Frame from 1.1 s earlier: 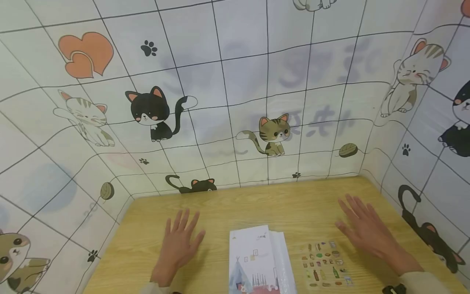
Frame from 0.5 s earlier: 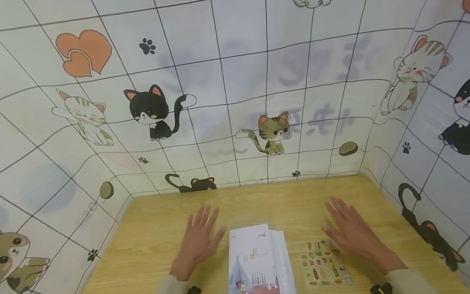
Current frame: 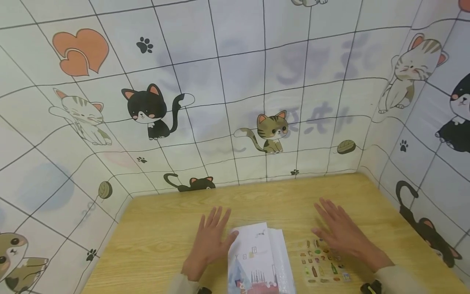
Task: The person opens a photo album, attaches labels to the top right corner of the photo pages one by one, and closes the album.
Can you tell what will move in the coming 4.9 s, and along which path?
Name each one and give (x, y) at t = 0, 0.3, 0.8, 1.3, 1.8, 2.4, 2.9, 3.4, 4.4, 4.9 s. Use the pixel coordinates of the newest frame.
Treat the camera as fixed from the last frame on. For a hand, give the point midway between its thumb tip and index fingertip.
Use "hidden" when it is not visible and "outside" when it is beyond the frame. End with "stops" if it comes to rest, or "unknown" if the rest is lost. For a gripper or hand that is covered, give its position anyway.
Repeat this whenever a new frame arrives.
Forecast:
right hand: (318, 216) (312, 219) (304, 222) (292, 230) (283, 239) (278, 250) unknown

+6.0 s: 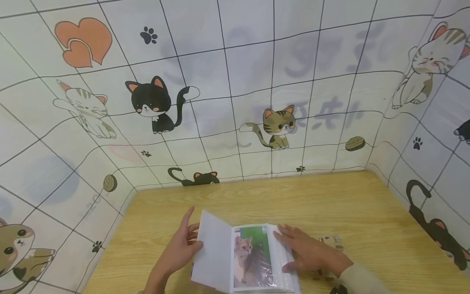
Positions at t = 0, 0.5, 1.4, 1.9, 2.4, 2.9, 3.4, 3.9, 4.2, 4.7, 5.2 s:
left hand: (201, 224) (195, 226) (190, 236) (190, 235) (192, 235) (200, 233) (231, 235) (272, 253) (291, 264) (317, 287) (322, 292)

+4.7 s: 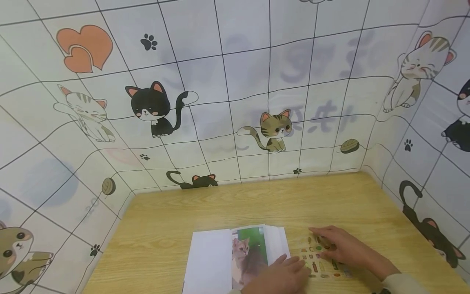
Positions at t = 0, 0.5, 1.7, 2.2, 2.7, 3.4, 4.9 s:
clear sticker sheet: (324, 257) (324, 257) (323, 255) (324, 256) (325, 256) (324, 256) (314, 262)
left hand: (314, 287) (319, 291) (321, 292) (322, 291) (315, 274) (298, 244) (295, 234)
right hand: (316, 242) (316, 243) (316, 235) (318, 233) (319, 231) (320, 229) (310, 235)

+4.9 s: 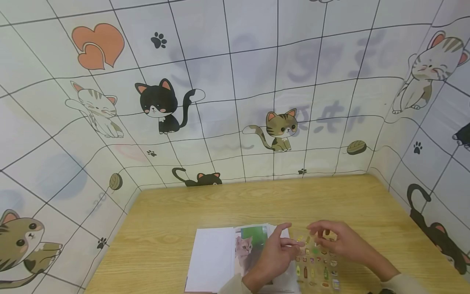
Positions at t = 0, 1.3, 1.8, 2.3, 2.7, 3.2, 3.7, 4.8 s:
left hand: (299, 234) (303, 239) (302, 239) (300, 239) (300, 239) (304, 242) (305, 244) (285, 247)
right hand: (314, 236) (307, 244) (306, 245) (308, 243) (310, 240) (312, 239) (313, 240) (304, 234)

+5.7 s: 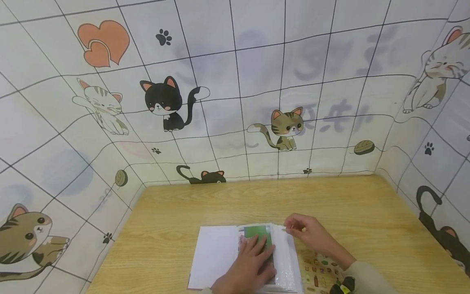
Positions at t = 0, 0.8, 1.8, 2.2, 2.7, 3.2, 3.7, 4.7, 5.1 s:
small sticker label: (284, 228) (270, 227) stops
right hand: (288, 229) (273, 227) (270, 227) (271, 226) (271, 226) (270, 226) (270, 226) (280, 232) (279, 238)

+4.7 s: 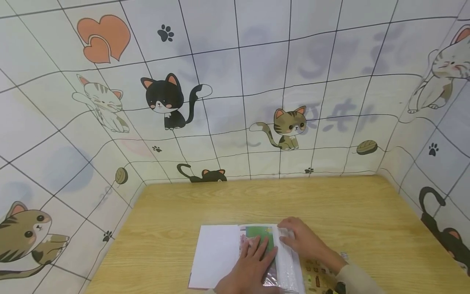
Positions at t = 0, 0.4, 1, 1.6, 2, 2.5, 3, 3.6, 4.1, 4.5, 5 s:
left hand: (284, 267) (284, 268) (283, 266) (278, 260) (266, 253) (238, 244) (219, 241) (207, 236) (203, 235) stops

